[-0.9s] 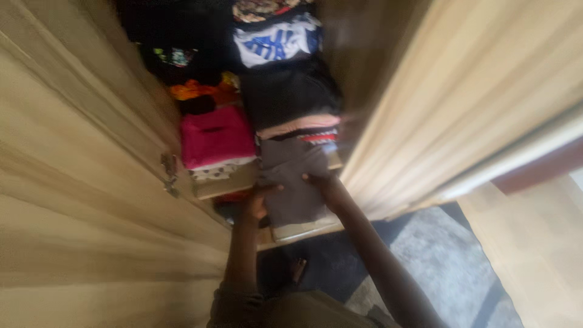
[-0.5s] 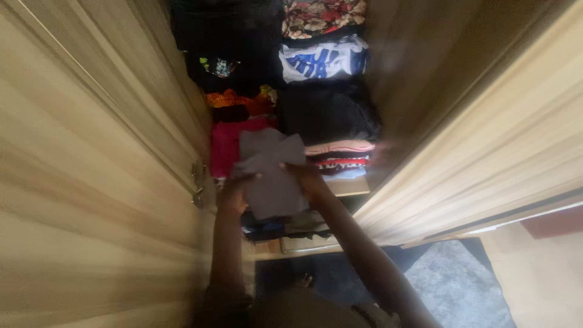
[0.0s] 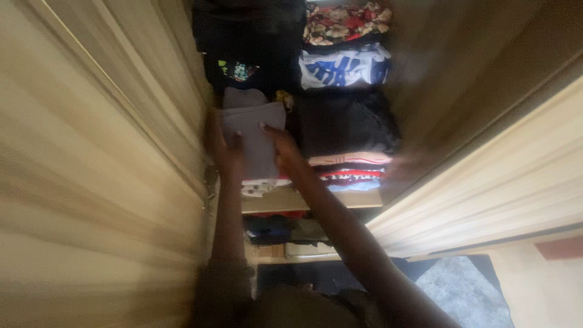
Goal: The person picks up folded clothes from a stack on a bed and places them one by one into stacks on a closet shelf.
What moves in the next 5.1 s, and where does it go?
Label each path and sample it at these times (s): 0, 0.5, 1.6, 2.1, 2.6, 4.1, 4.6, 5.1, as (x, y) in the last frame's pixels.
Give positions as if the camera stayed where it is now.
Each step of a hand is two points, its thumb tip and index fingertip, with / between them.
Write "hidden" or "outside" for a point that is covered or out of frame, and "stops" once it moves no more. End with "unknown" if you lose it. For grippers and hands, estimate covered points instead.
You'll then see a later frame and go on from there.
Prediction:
folded gray garment: (253, 138) (257, 143) (257, 138) (265, 149) (265, 149) hidden hidden hidden
left hand: (243, 137)/(223, 112) (240, 164)/(234, 146) (261, 149)/(256, 136) (262, 153)/(259, 146) (305, 174)/(295, 157) outside outside outside
right hand: (262, 124)/(257, 125) (267, 138)/(269, 136) (267, 156)/(265, 142) (306, 197)/(302, 181) (357, 209)/(349, 207) outside outside outside

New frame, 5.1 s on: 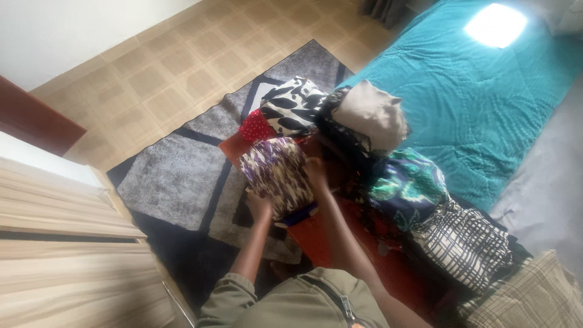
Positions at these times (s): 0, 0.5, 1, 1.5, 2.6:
left hand: (270, 188)/(256, 190) (272, 202)/(271, 204) (275, 188)/(274, 186) (269, 182)/(269, 180) (261, 200)/(267, 199)
right hand: (303, 159)/(303, 162) (304, 180)/(309, 181) (306, 182)/(297, 194) (313, 185)/(304, 192) (285, 173)/(281, 170)

